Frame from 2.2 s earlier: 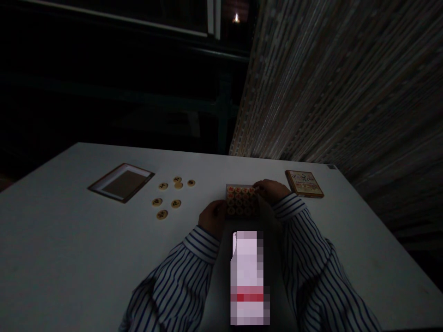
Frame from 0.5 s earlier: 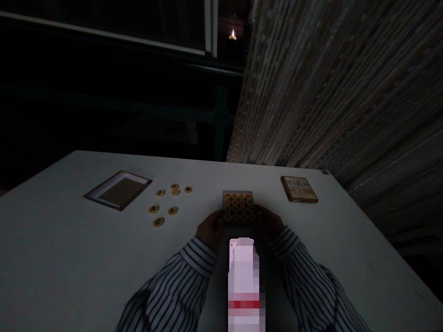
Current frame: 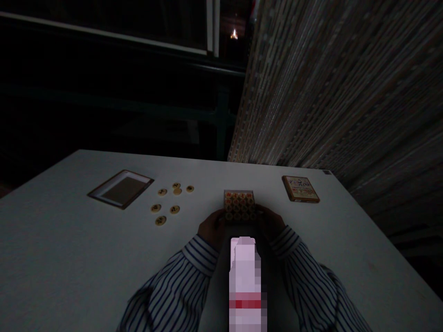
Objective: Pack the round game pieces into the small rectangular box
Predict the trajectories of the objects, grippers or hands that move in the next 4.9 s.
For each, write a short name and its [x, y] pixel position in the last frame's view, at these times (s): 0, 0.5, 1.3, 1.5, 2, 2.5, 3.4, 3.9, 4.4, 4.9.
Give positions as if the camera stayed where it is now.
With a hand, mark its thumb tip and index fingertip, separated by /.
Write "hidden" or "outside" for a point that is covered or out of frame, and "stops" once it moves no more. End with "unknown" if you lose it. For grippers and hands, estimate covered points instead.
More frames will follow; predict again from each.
round wooden game piece: [174, 209] [174, 209] [174, 209] [174, 209] [174, 209] [174, 209] [175, 207] [182, 209] [202, 210] [227, 205]
left hand: [224, 219]/[227, 210] [224, 219]/[227, 210] [220, 218]/[220, 210] [204, 214]/[205, 208] [171, 211]/[170, 203] [175, 216]/[174, 205] [176, 210]/[174, 200] [188, 212]/[182, 201] [208, 214]/[202, 206] [231, 207]/[225, 201]
right hand: [258, 214]/[253, 205] [258, 215]/[253, 205] [262, 213]/[258, 205] [255, 211]/[251, 206] [208, 209]/[208, 212] [190, 215]/[189, 211] [196, 217]/[194, 209] [213, 219]/[210, 209] [234, 215]/[230, 212] [248, 208]/[242, 203]

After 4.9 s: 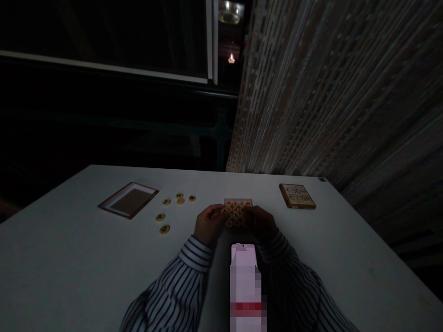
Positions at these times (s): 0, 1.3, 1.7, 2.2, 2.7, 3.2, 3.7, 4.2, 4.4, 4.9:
left hand: [230, 213]/[225, 208] [230, 214]/[232, 212] [221, 211]/[222, 210] [220, 214]/[221, 212] stops
right hand: [247, 214]/[241, 210] [236, 222]/[232, 212] [245, 212]/[241, 202] [249, 205]/[245, 197] [247, 208]/[242, 201] [246, 211]/[243, 206] [246, 211]/[243, 207] stops

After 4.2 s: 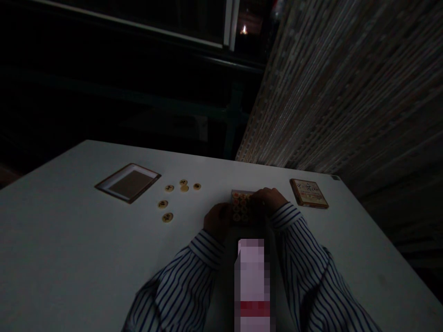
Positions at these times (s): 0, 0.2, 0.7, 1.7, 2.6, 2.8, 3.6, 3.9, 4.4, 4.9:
left hand: [230, 209]/[230, 206] [230, 209]/[231, 206] [230, 209]/[230, 206] [230, 209]/[231, 207] [234, 217]/[235, 211] [234, 217]/[235, 212] [230, 218]/[230, 213] [221, 219]/[223, 213] [202, 219]/[205, 214] [158, 203]/[160, 198]
right hand: [255, 204]/[252, 201] [256, 204]/[252, 202] [255, 205]/[254, 203] [260, 197]/[256, 194] [267, 215]/[260, 206] [266, 215]/[259, 206] [267, 215]/[262, 205] [269, 212]/[263, 203] [251, 206]/[247, 200] [214, 208]/[209, 203]

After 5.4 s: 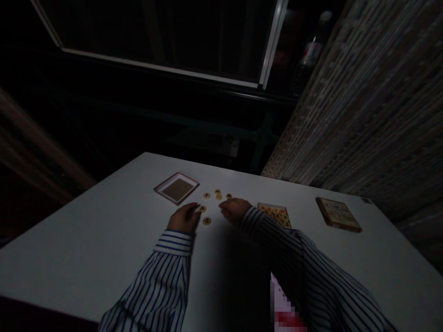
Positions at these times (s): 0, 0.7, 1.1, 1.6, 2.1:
round wooden game piece: [202, 209] [202, 209] [202, 208] [204, 204] [221, 207]
left hand: [198, 212]/[197, 204] [200, 212]/[200, 204] [201, 211]/[201, 204] [204, 209]/[203, 200] [222, 213]/[219, 202]
right hand: [223, 211]/[219, 208] [207, 212]/[206, 209] [206, 210]/[204, 209] [208, 205]/[204, 203] [225, 207]/[220, 205]

